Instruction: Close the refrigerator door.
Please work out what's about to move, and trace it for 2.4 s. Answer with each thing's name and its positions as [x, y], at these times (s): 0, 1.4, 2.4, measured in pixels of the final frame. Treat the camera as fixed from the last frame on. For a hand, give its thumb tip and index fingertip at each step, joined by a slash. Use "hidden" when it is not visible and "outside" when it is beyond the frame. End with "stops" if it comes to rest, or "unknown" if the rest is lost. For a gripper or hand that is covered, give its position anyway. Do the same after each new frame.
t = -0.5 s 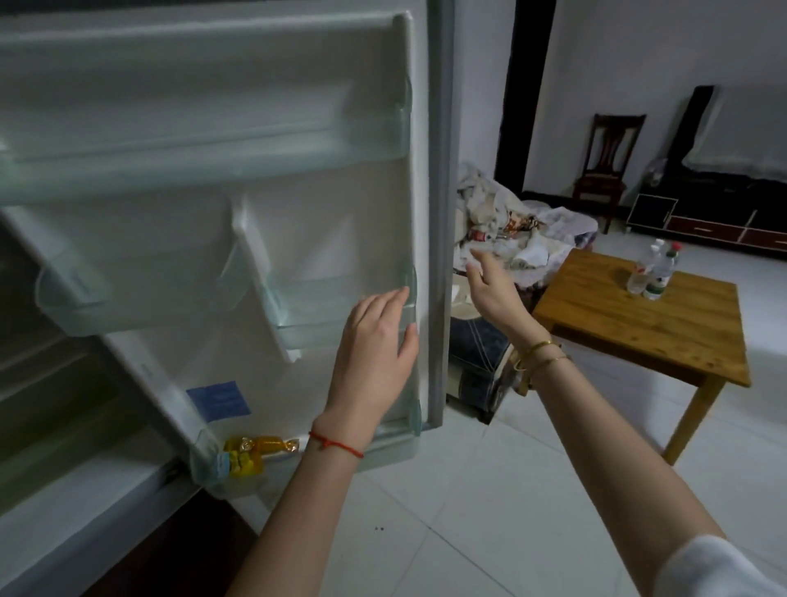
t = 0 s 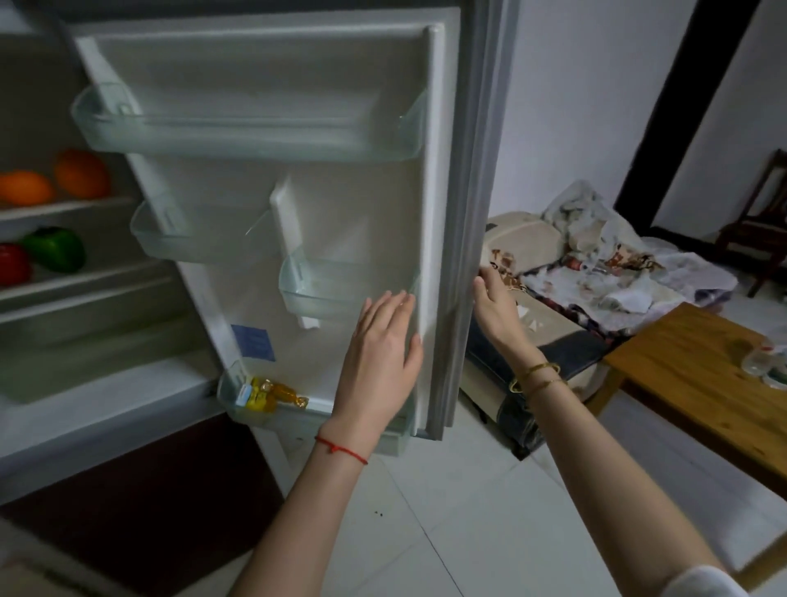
refrigerator door: [307, 228] [45, 360] outside
left hand: [414, 332]/[409, 293] outside outside
right hand: [476, 277]/[468, 275] outside/[3, 459] outside

